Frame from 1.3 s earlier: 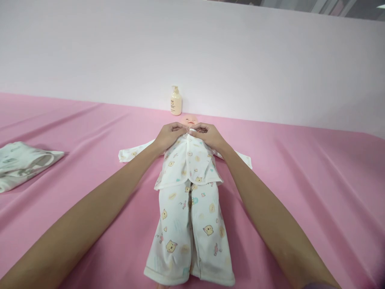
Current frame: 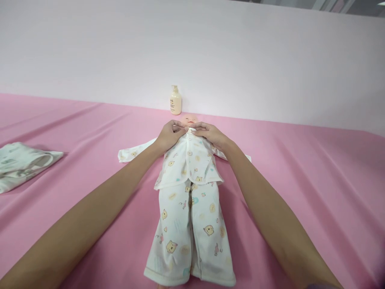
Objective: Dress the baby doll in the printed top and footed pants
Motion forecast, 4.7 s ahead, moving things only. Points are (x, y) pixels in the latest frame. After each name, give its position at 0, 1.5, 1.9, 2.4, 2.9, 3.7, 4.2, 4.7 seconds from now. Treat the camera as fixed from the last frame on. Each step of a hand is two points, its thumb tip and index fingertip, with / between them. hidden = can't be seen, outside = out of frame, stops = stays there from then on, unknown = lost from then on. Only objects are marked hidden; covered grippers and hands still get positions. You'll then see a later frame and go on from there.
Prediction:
left hand: (190, 129)/(183, 127) (189, 131)/(189, 129) (188, 131)/(187, 132) (189, 129)/(185, 127) (183, 134)/(187, 132) (189, 140)/(190, 140) (170, 182)/(178, 162) (160, 189)/(157, 179)
right hand: (192, 133)/(190, 127) (192, 132)/(193, 126) (191, 131)/(192, 127) (192, 127)/(192, 125) (187, 135)/(198, 137) (190, 133)/(197, 136) (208, 191)/(198, 177) (222, 185)/(220, 179)

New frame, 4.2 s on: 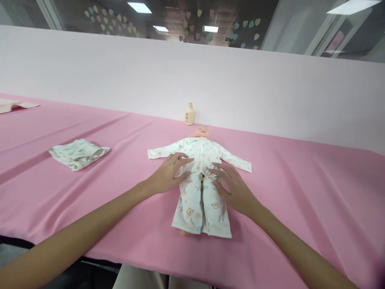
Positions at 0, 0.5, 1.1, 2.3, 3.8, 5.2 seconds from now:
left hand: (190, 172)/(195, 159) (180, 178)/(178, 171) (177, 189)/(172, 183) (177, 249)/(173, 245) (189, 182)/(187, 183) (161, 156)/(161, 151)
right hand: (215, 180)/(208, 170) (225, 179)/(224, 175) (218, 199)/(220, 197) (227, 240)/(226, 232) (235, 199)/(236, 201) (247, 163)/(242, 161)

